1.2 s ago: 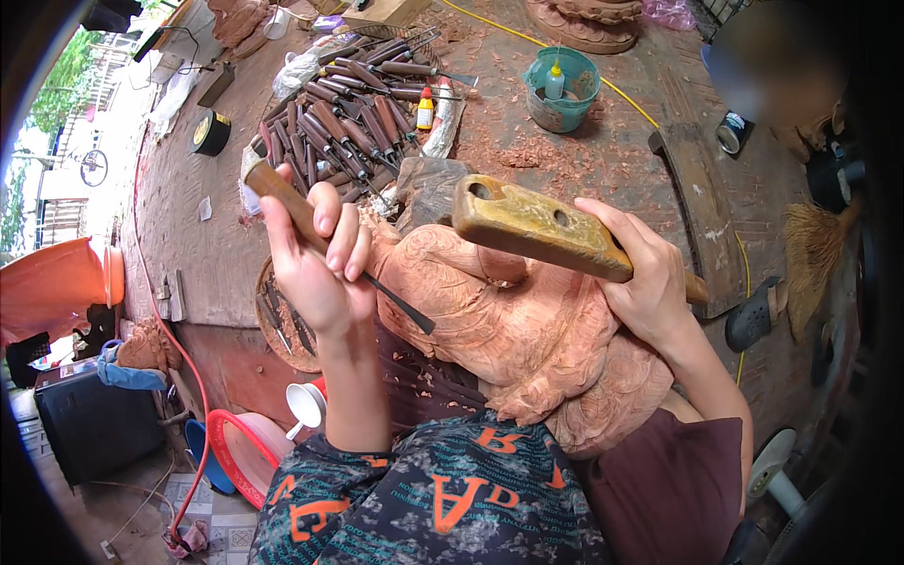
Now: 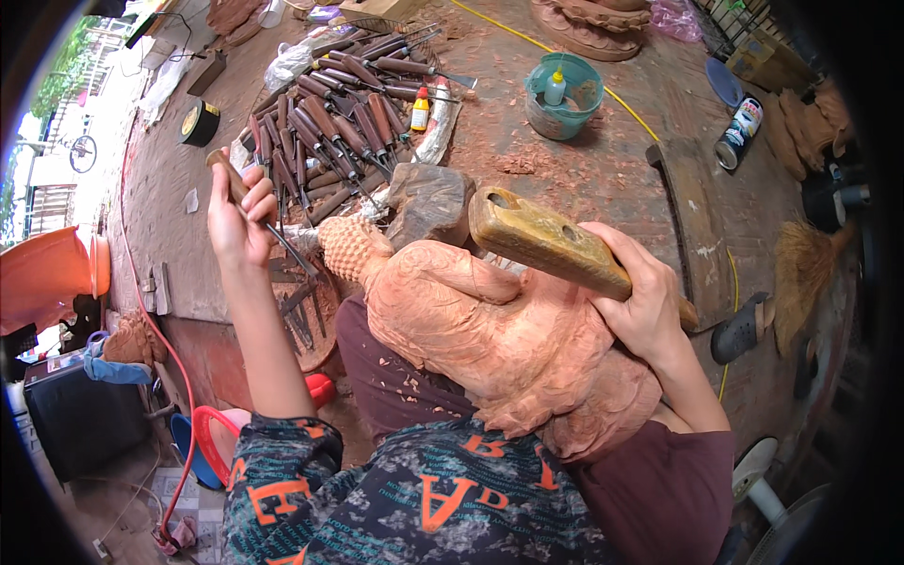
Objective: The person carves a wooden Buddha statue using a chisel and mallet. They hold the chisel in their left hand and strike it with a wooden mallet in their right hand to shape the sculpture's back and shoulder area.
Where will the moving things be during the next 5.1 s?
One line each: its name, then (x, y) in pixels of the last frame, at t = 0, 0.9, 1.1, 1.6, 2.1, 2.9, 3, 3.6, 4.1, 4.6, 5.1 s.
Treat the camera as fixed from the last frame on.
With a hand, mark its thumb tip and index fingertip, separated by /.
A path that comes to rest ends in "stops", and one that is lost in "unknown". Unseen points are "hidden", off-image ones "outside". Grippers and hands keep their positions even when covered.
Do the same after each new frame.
long wooden mallet: (582, 260) (591, 258) (589, 255) (592, 251) (585, 248) (597, 227) (595, 225) (584, 301) (428, 564) outside (445, 564)
chisel with light brown handle: (251, 206) hidden hidden (309, 178) stops
gouge with dark brown handle: hidden hidden hidden hidden (341, 130) outside outside (319, 361) (366, 386) (374, 394) (374, 388)
left hand: (217, 166)/(230, 146) (324, 164)/(322, 156) (346, 154)/(349, 155) (394, 158)/(379, 161) (347, 137)/(355, 138) unknown
right hand: (600, 283)/(592, 226) (600, 280)/(594, 227) (602, 280)/(596, 227) (599, 278)/(599, 227) (598, 276)/(598, 226) (592, 266)/(600, 218) (590, 267)/(598, 217) (610, 352)/(602, 274) outside/(384, 540) (397, 563)/(325, 548) (393, 550)/(332, 524)

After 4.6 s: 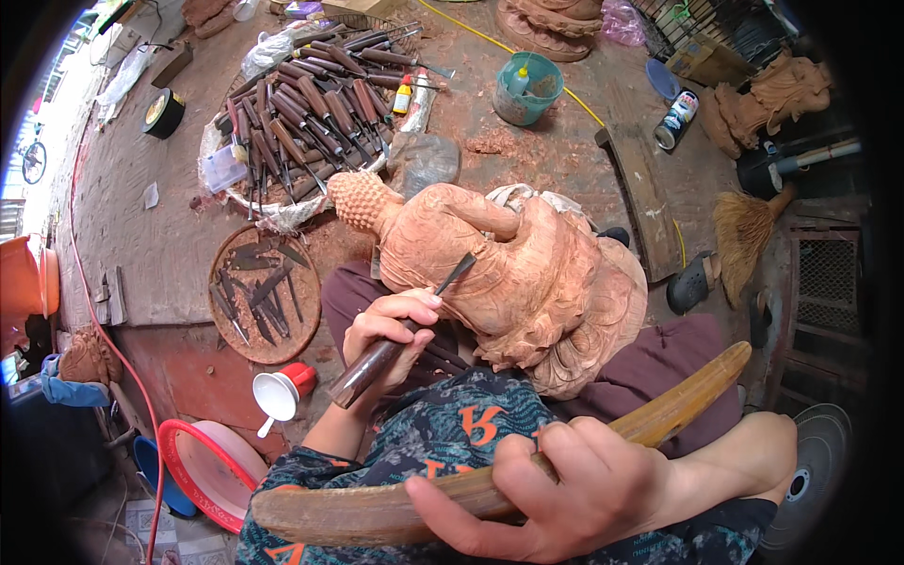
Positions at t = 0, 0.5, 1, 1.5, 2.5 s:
long wooden mallet: (523, 480) (549, 455) (584, 425) (551, 472) (570, 445)
right hand: (495, 481)/(420, 484) (483, 473)/(411, 460) (506, 424)/(435, 408) (487, 499)/(418, 501) (493, 456)/(425, 448)

